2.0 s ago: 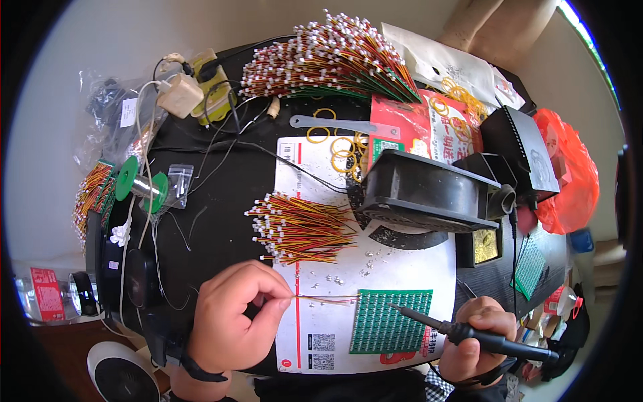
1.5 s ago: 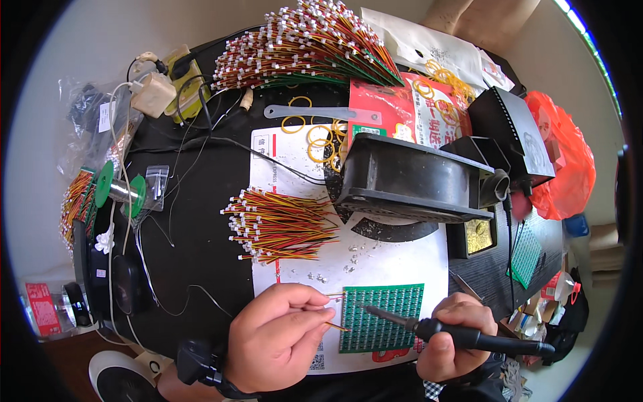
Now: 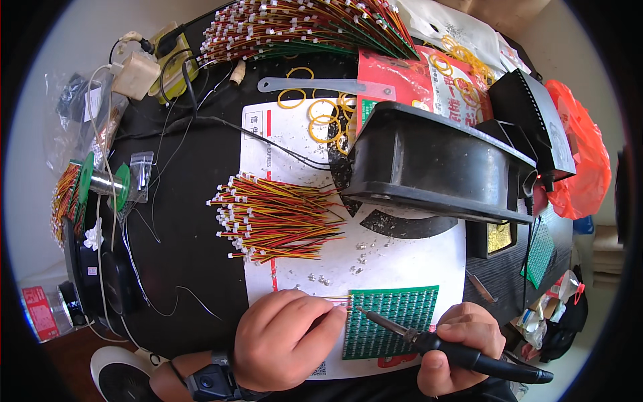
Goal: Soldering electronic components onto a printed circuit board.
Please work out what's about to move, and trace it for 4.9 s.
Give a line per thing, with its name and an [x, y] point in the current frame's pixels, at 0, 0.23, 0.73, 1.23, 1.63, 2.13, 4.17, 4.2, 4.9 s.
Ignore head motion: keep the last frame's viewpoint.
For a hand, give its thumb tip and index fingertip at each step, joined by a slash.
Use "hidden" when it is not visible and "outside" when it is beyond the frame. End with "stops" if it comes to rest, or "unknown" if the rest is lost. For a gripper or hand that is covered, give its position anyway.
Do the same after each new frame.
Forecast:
left hand: [323, 321]/[341, 309] [324, 326]/[343, 310] [317, 331]/[340, 311] [316, 332]/[340, 310] [316, 332]/[338, 312] [323, 325]/[345, 311] [331, 313]/[350, 303] stops
right hand: [406, 355]/[431, 327] [404, 355]/[427, 332] [396, 353]/[416, 332] [396, 353]/[416, 332] [412, 359]/[432, 333] [406, 353]/[427, 327] [401, 350]/[422, 326] stops

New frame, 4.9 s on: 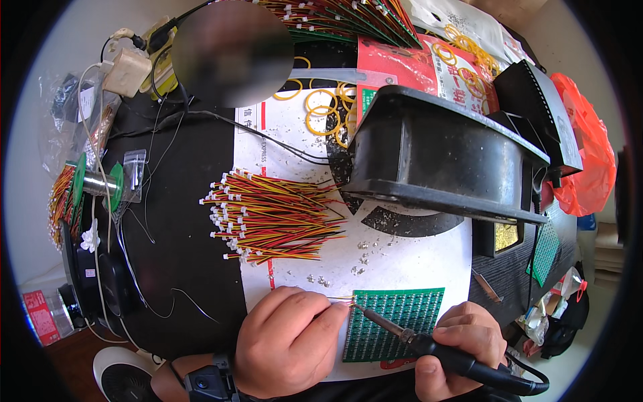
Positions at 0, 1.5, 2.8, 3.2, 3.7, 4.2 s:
black soldering iron: [439, 351] [468, 356] [462, 359] [450, 361] [442, 362] [435, 360]
red-yellow-black wire with white connector: hidden hidden [324, 330] [326, 318] [330, 315] hidden
left hand: [335, 313]/[350, 305] [240, 251]/[248, 243] [320, 332]/[340, 326] [326, 331]/[340, 319] [328, 324]/[343, 315] unknown
right hand: [403, 358]/[426, 333] [449, 370]/[473, 327] [430, 371]/[465, 333] [414, 367]/[450, 339] [404, 365]/[426, 345] [397, 364]/[418, 343]

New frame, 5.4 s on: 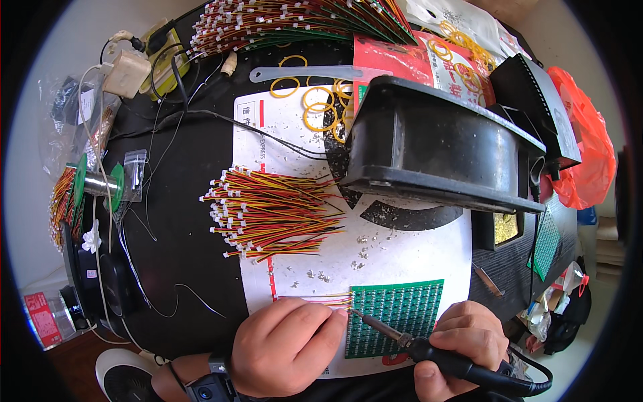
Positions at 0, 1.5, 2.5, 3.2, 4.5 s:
black soldering iron: [437, 356] [445, 351] [442, 356] [437, 355] [458, 357]
left hand: [326, 326]/[348, 311] [323, 326]/[339, 313] [328, 330]/[347, 317] [327, 327]/[344, 315] [320, 322]/[330, 316]
right hand: [399, 361]/[422, 338] [409, 358]/[430, 336] [405, 360]/[427, 340] [400, 359]/[422, 339] [427, 361]/[452, 336]

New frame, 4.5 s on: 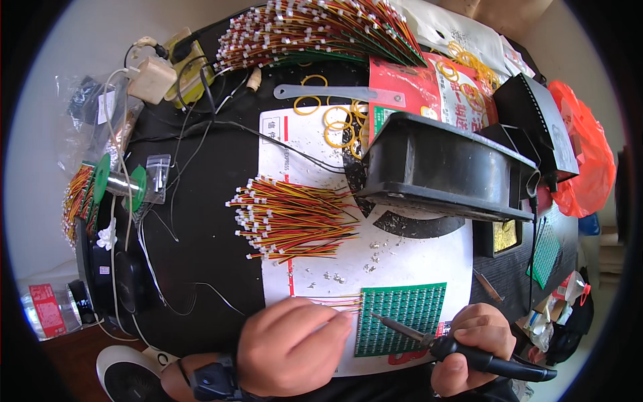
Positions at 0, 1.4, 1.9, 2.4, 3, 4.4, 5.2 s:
black soldering iron: [459, 352] [462, 357] [451, 354] [449, 356] [440, 354] [439, 356] [446, 358]
red-yellow-black wire with white connector: hidden [322, 335] [338, 323] [342, 317] stops
left hand: [332, 320]/[343, 313] [334, 333]/[337, 331] [341, 331]/[360, 319] [335, 330]/[356, 317] stops
right hand: [431, 355]/[454, 333] [438, 363]/[466, 332] [416, 360]/[451, 335] [413, 360]/[445, 336] [406, 358]/[436, 336] [406, 357]/[426, 339] [415, 361]/[434, 343]

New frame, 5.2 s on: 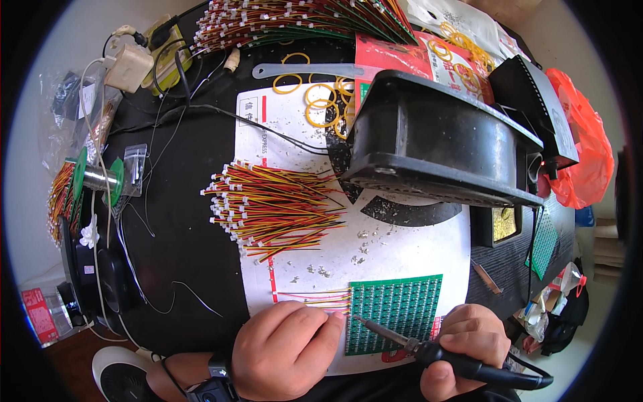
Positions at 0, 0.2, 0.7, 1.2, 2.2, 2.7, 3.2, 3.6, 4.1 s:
black soldering iron: [445, 358] [445, 359] [438, 356] [434, 357] [446, 359] [454, 356] stops
red-yellow-black wire with white connector: hidden hidden hidden hidden hidden [291, 246] [292, 247] [276, 270] [310, 336]
left hand: [324, 329]/[344, 315] [322, 329]/[341, 316] [322, 335]/[345, 321] [319, 334]/[339, 319] [322, 334]/[344, 318] [258, 274]/[254, 265] [261, 269]/[257, 263] [245, 287]/[253, 266] [323, 336]/[327, 327]
right hand: [411, 362]/[432, 342] [408, 360]/[429, 340] [402, 357]/[431, 339] [399, 360]/[421, 341] [410, 364]/[431, 340] [427, 362]/[457, 332] [434, 361]/[458, 330] [439, 361]/[462, 326] [431, 364]/[460, 330]

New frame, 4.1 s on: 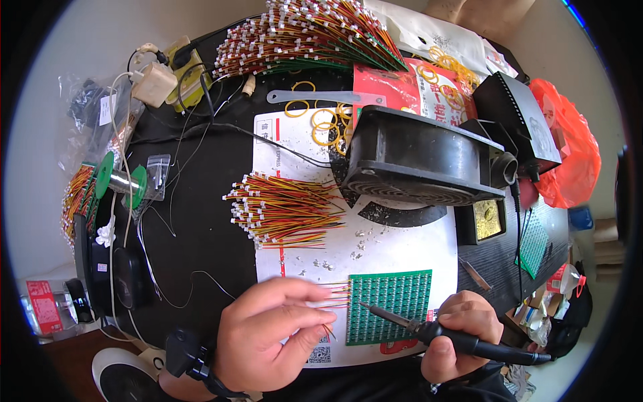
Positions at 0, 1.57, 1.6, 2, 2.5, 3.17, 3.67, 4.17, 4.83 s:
black soldering iron: [446, 337] [425, 343] [425, 343] [426, 341] [435, 345] [424, 344] [439, 354] [422, 352] [419, 351]
red-yellow-black wire with white connector: [313, 321] [332, 312] [331, 312] [332, 311] [337, 311] [331, 311] stops
left hand: [325, 322]/[329, 312] [325, 324]/[345, 309] [324, 324]/[344, 309] [327, 325]/[348, 309] [328, 326]/[348, 310] [326, 326]/[346, 310] [324, 326]/[343, 313] [322, 328]/[339, 314] [322, 328]/[338, 313]
right hand: [421, 343]/[448, 315] [394, 346]/[426, 325] [393, 346]/[425, 325] [393, 345]/[426, 323] [399, 348]/[422, 327] [389, 348]/[418, 325] [403, 358]/[422, 336] [389, 353]/[407, 337] [386, 353]/[404, 337]

